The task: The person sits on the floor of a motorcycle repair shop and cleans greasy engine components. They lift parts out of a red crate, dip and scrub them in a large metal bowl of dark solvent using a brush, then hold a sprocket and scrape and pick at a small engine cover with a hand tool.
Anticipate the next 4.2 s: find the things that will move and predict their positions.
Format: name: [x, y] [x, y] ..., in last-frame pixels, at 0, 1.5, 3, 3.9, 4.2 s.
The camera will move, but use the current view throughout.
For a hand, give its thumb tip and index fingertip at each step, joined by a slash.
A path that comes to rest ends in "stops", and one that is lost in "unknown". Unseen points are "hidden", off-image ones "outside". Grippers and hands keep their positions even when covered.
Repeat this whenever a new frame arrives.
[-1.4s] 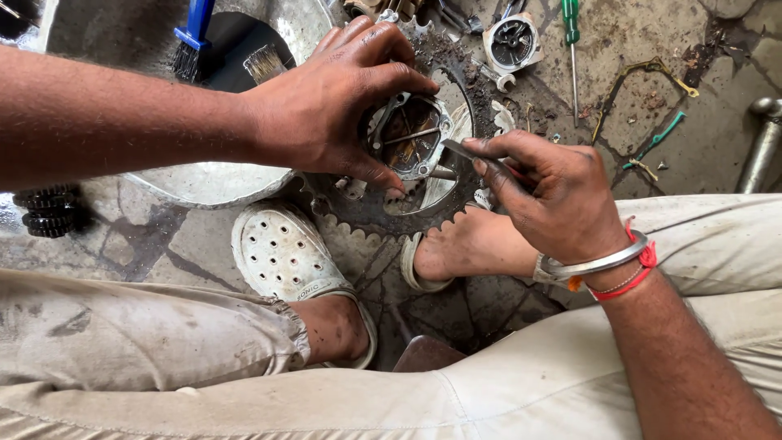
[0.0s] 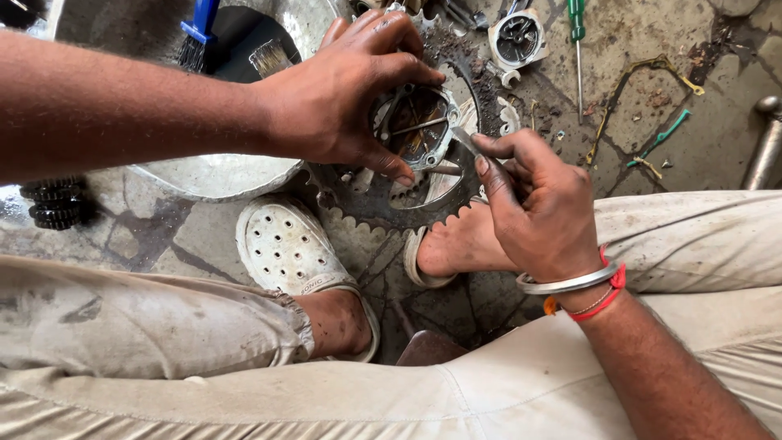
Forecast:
flat metal scraper tool: [475, 148] [469, 158] [460, 169] [481, 110] [469, 124]
right hand: [482, 165]/[484, 152] [474, 174]/[465, 157] [449, 185]/[449, 174] [482, 120]/[476, 94] [472, 133]/[467, 117]

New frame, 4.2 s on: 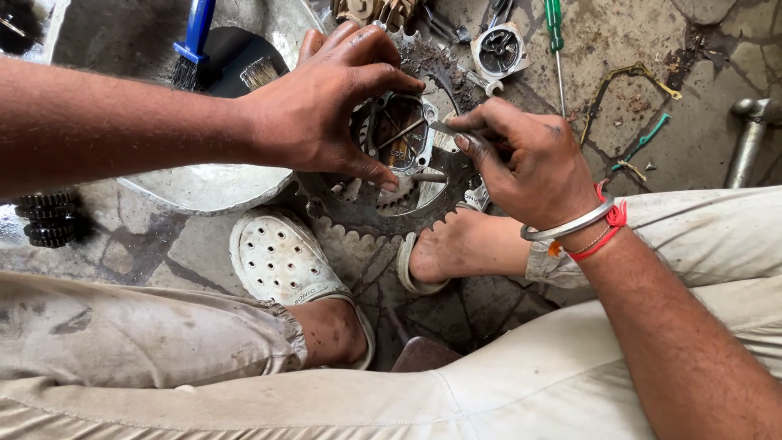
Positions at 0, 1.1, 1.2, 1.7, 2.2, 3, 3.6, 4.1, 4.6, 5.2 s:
flat metal scraper tool: [459, 133] [464, 135] [461, 138] [460, 155] [468, 133] [466, 150] [470, 134] [466, 158] [465, 154] [466, 145]
right hand: [462, 142]/[457, 127] [473, 141]/[465, 137] [473, 139]/[464, 140] [477, 153]/[464, 151] [475, 138]/[472, 146] [485, 151]/[475, 148] [486, 139]/[478, 144] [483, 155]/[467, 153] [476, 148]/[467, 150] [483, 146]/[475, 144]

